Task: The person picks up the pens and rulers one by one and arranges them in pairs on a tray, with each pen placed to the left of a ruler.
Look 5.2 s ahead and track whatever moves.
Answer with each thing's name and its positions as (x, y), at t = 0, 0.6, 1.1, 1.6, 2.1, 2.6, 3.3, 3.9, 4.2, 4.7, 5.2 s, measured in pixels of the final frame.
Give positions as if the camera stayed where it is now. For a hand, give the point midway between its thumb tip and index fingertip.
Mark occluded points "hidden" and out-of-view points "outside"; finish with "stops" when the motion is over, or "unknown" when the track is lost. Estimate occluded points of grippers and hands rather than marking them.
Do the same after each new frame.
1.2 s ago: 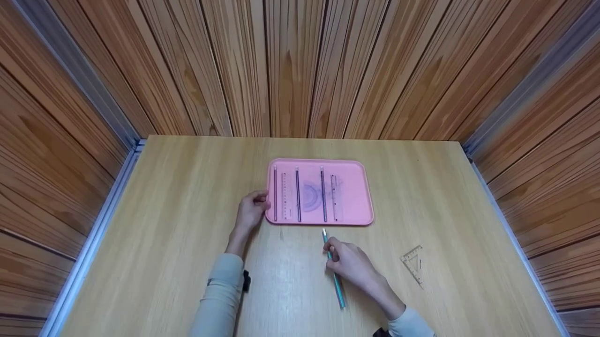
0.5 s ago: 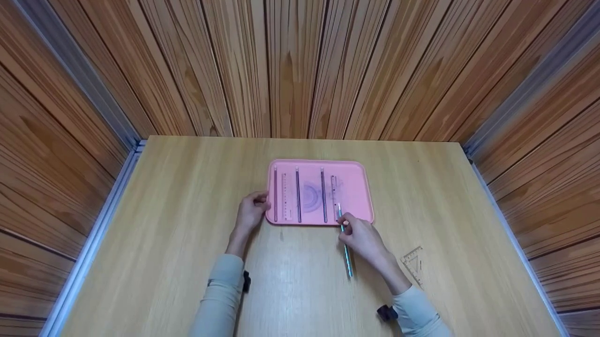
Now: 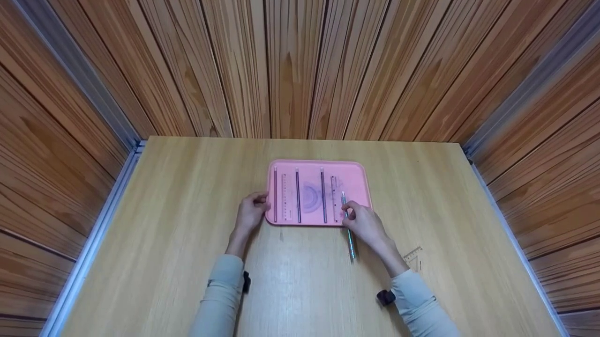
teal pencil: (348, 226) (351, 208) (349, 199) stops
right hand: (349, 216) (352, 199) (349, 189) (347, 188) (354, 193) (363, 204) (380, 216) (401, 234) (406, 243) (412, 251) (413, 249)

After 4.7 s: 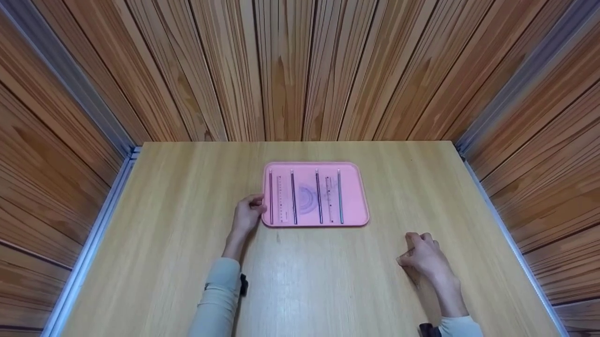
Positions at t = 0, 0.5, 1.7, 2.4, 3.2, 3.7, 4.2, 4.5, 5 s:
clear triangular ruler: hidden hidden (398, 237) (383, 215) (364, 204) (357, 200) (353, 199) stops
right hand: (407, 249) (408, 246) (408, 224) (395, 204) (375, 190) (364, 189) (359, 190) (353, 189) (351, 190)

